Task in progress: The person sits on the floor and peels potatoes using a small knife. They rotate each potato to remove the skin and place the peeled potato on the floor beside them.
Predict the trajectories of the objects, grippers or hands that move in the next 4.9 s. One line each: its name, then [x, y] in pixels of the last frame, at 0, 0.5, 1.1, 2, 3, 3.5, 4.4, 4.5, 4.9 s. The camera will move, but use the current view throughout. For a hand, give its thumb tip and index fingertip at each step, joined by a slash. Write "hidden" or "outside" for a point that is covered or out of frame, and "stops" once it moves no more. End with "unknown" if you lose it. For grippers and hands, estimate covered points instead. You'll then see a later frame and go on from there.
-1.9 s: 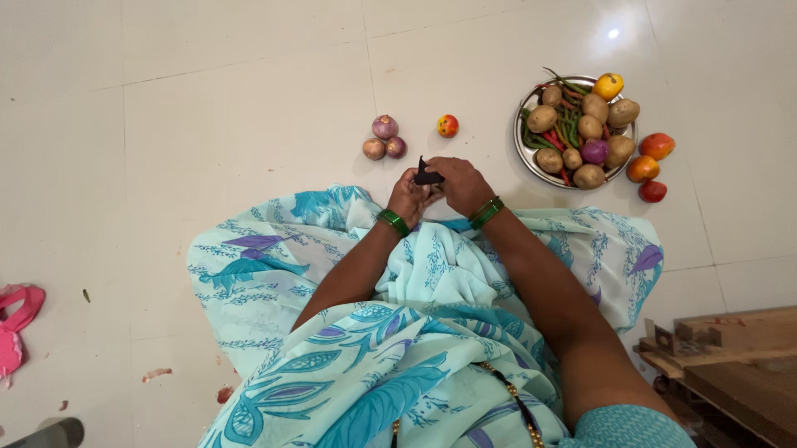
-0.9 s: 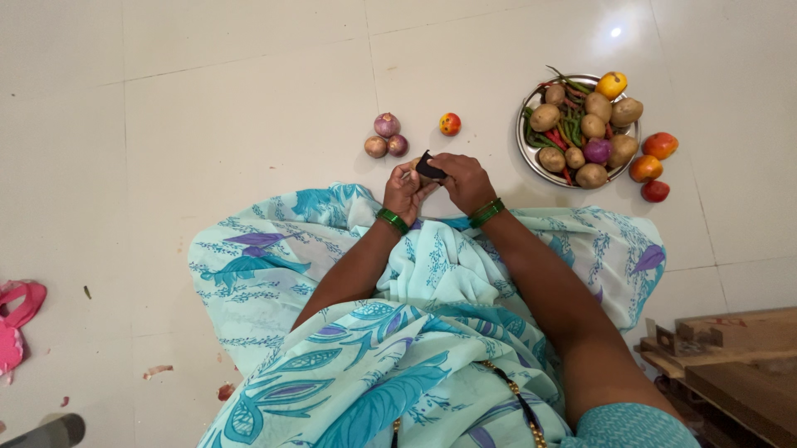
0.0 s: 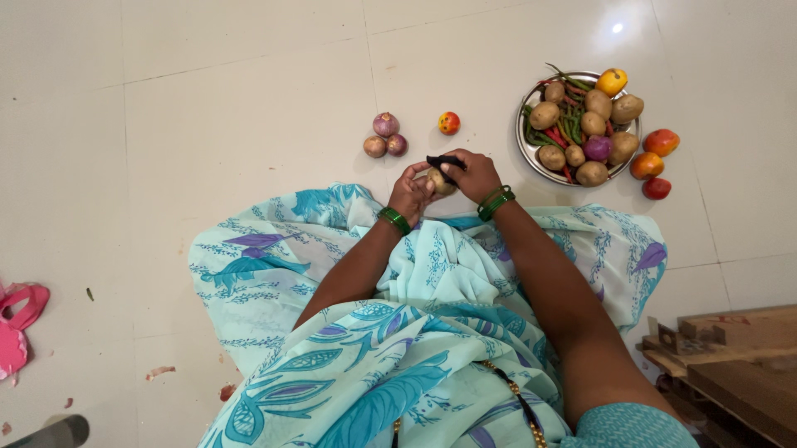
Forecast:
light brown potato: [440, 180] [431, 171] [428, 167] [427, 179] [432, 178] [439, 182] [429, 177] stops
small black scrubbing cloth: [445, 163] [448, 163] [449, 163] [430, 177] [434, 171] stops
left hand: [432, 183]/[430, 165] [420, 172]/[422, 164] [416, 168]/[426, 173] [426, 177]/[431, 162] [435, 189]/[430, 160] [438, 193]/[432, 159] [429, 184]/[431, 162] stops
right hand: [444, 168]/[444, 159] [447, 164]/[447, 159] [444, 166]/[444, 154] [444, 181]/[429, 172] [441, 177]/[433, 165] [442, 176]/[435, 168] [439, 176]/[429, 162] stops

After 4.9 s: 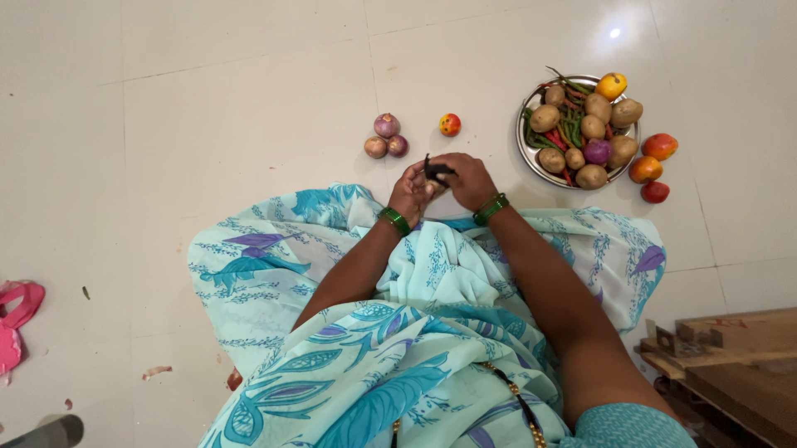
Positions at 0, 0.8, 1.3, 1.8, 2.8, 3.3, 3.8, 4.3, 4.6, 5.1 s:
small black scrubbing cloth: [437, 171] [453, 165] [430, 183] [448, 167] [458, 157] [435, 176] [432, 178] [453, 165] [434, 175] [439, 172]
right hand: [442, 175]/[433, 161] [453, 165]/[450, 160] [435, 184]/[427, 177] [449, 169]/[444, 159] [454, 155]/[447, 148] [440, 183]/[429, 168] [442, 185]/[427, 173] [450, 167]/[446, 158] [438, 182]/[431, 167] [438, 175]/[438, 169]

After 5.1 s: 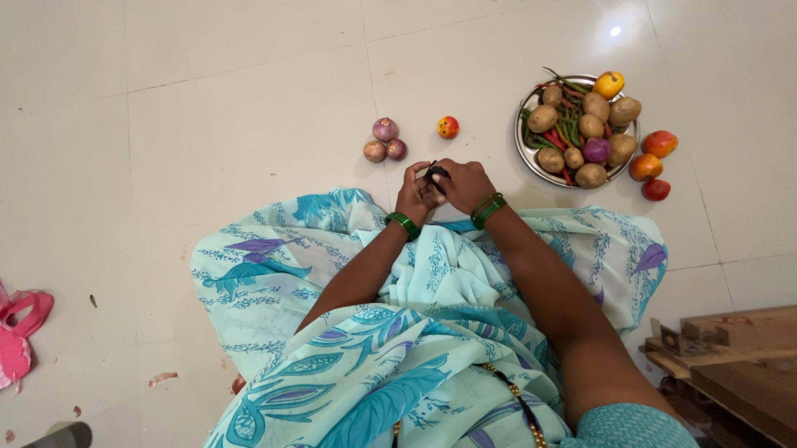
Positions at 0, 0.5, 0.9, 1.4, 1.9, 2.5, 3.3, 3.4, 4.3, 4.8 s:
small black scrubbing cloth: [437, 173] [457, 172] [444, 166] [427, 182] [453, 168] [432, 176] [454, 167] [454, 164] [438, 170] [438, 171]
left hand: [443, 200]/[429, 165] [439, 195]/[425, 164] [436, 186]/[430, 168] [439, 195]/[432, 175] [440, 195]/[434, 171] [441, 198]/[435, 181] [441, 194]/[428, 167] stops
right hand: [436, 176]/[436, 171] [456, 164]/[452, 167] [443, 170]/[439, 155] [439, 190]/[424, 173] [450, 167]/[449, 167] [434, 183]/[428, 173] [454, 161]/[447, 161] [452, 161]/[445, 159] [439, 177]/[435, 165] [438, 178]/[433, 162]

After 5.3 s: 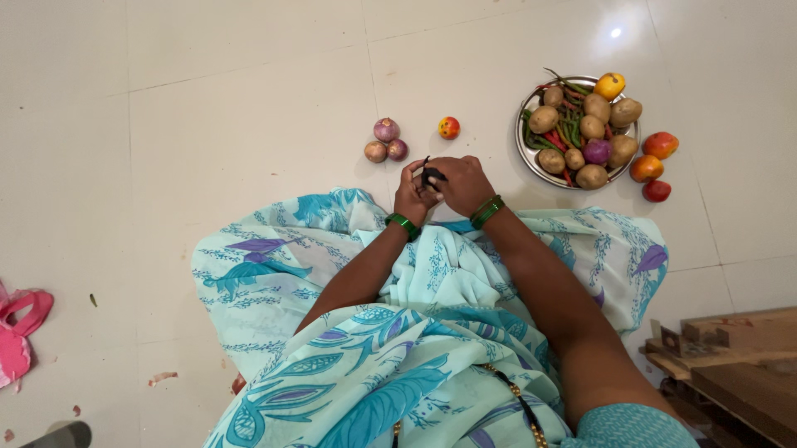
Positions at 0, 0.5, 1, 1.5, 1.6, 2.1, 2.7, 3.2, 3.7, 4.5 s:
light brown potato: [431, 182] [434, 176] [434, 175] [434, 175] [433, 178] [436, 180] [445, 183] [454, 195] [446, 188] [448, 189]
small black scrubbing cloth: [432, 174] [453, 163] [456, 168] [455, 163] [451, 165] [460, 182] [464, 186] [468, 177] [457, 182] [459, 172]
left hand: [441, 196]/[425, 163] [438, 193]/[422, 162] [438, 193]/[425, 165] [433, 183]/[427, 169] [432, 185]/[433, 178] [433, 183]/[432, 173] [442, 182]/[445, 176] [450, 191]/[454, 187] [444, 183]/[450, 183] [441, 184]/[450, 182]
right hand: [435, 181]/[430, 169] [452, 161]/[450, 162] [453, 159]/[448, 159] [444, 168]/[447, 159] [438, 173]/[443, 158] [459, 186]/[456, 170] [467, 189]/[461, 176] [468, 180]/[463, 167] [454, 201]/[452, 170] [464, 181]/[455, 159]

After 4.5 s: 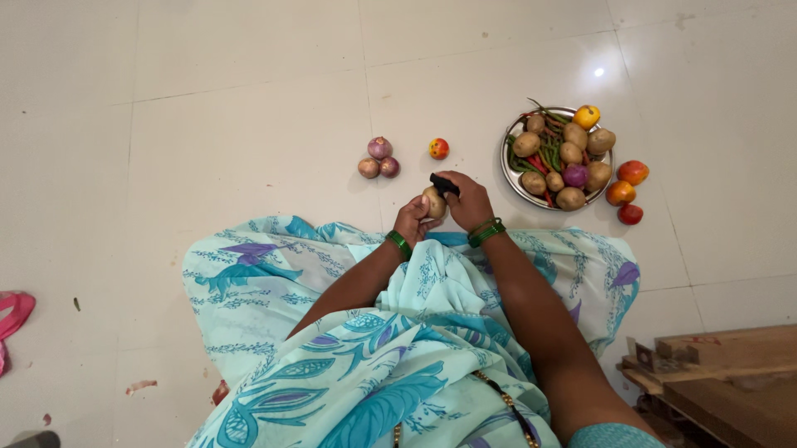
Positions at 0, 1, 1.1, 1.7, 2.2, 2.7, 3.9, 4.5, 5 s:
light brown potato: [433, 202] [412, 193] [412, 193] [422, 191] stops
small black scrubbing cloth: [443, 185] [418, 186] [419, 186] [438, 189] [421, 179] [440, 182] [428, 182] stops
left hand: [426, 197]/[435, 195] [418, 199]/[410, 180] [419, 196]/[411, 179] [420, 195]/[416, 182] [418, 189]/[412, 179] [427, 196]/[416, 178] [414, 188]/[420, 185] stops
right hand: [448, 194]/[439, 173] [428, 204]/[418, 187] [428, 201]/[419, 185] [437, 195]/[433, 180] [434, 193]/[422, 180] [440, 189]/[434, 175] [431, 189]/[426, 171] [423, 199]/[422, 176] [433, 191]/[423, 176]

